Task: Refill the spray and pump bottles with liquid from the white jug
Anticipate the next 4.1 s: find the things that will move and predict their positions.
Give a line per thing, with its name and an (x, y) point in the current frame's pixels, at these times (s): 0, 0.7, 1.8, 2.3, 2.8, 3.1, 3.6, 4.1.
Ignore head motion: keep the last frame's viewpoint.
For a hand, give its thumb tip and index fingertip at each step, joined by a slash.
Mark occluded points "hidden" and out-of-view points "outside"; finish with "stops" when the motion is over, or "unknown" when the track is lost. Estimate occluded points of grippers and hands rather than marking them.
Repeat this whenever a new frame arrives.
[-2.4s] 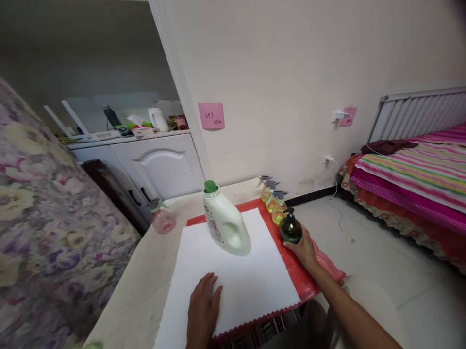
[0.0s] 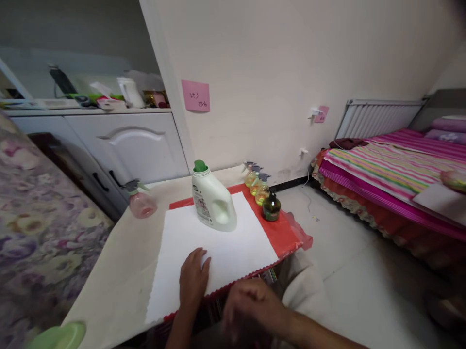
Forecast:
left hand: (207, 258)/(206, 252) (208, 258)/(207, 252) (207, 259)/(207, 253) (206, 261)/(206, 254) (201, 269)/(200, 257) (194, 277)/(183, 263) (192, 276)/(180, 264) (188, 273)/(177, 259)
right hand: (239, 310)/(227, 331) (304, 240)/(307, 243) (298, 236)/(299, 236) (297, 239)/(296, 235) (313, 243)/(314, 242) (275, 242)/(274, 237) (230, 269)/(229, 251) (223, 266)/(221, 250)

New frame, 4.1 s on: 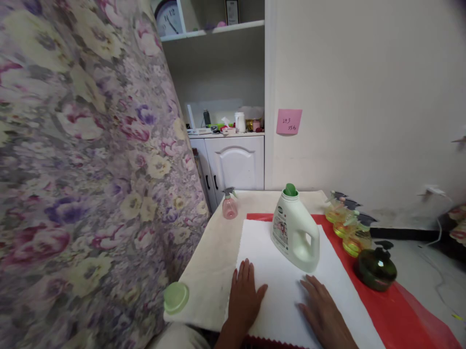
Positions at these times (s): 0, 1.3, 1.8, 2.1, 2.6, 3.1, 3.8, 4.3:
pink translucent spray bottle: (230, 208) (229, 204) (240, 232) (271, 273) (282, 282) (276, 297) (277, 296) (279, 293)
gray and green spray head with tube: (229, 192) (228, 190) (238, 211) (274, 245) (288, 249) (277, 255) (270, 252) (272, 251)
left hand: (262, 285)/(254, 264) (235, 206)/(226, 202) (246, 234)/(235, 224) (275, 278)/(264, 257) (279, 270)/(279, 255) (274, 268)/(280, 262) (277, 273)/(274, 263) (276, 268)/(277, 259)

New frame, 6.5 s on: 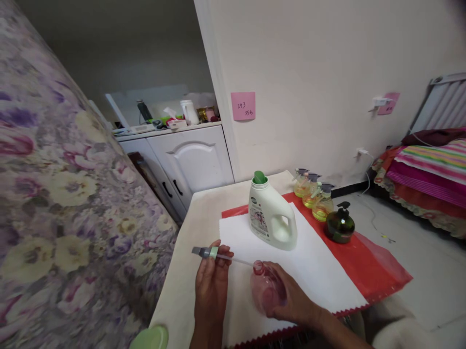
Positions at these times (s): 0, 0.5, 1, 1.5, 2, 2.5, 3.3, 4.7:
gray and green spray head with tube: (208, 252) (194, 260) (209, 251) (227, 249) (228, 254) stops
white jug with green spout: (271, 213) (271, 213) (271, 213) (271, 213) (271, 213) (271, 213) (270, 218) (325, 268)
left hand: (211, 257)/(216, 244) (210, 256)/(210, 252) (221, 251)/(216, 245) (222, 257)/(227, 248) (223, 266)/(225, 251) (241, 275)/(243, 262) (253, 281)/(259, 276) (250, 283)/(258, 280)
right hand: (272, 314)/(264, 266) (270, 309)/(264, 266) (270, 312)/(264, 266) (271, 310)/(264, 266) (273, 308)/(267, 261) (270, 315)/(273, 255) (289, 226)/(290, 217) (333, 248)/(344, 252)

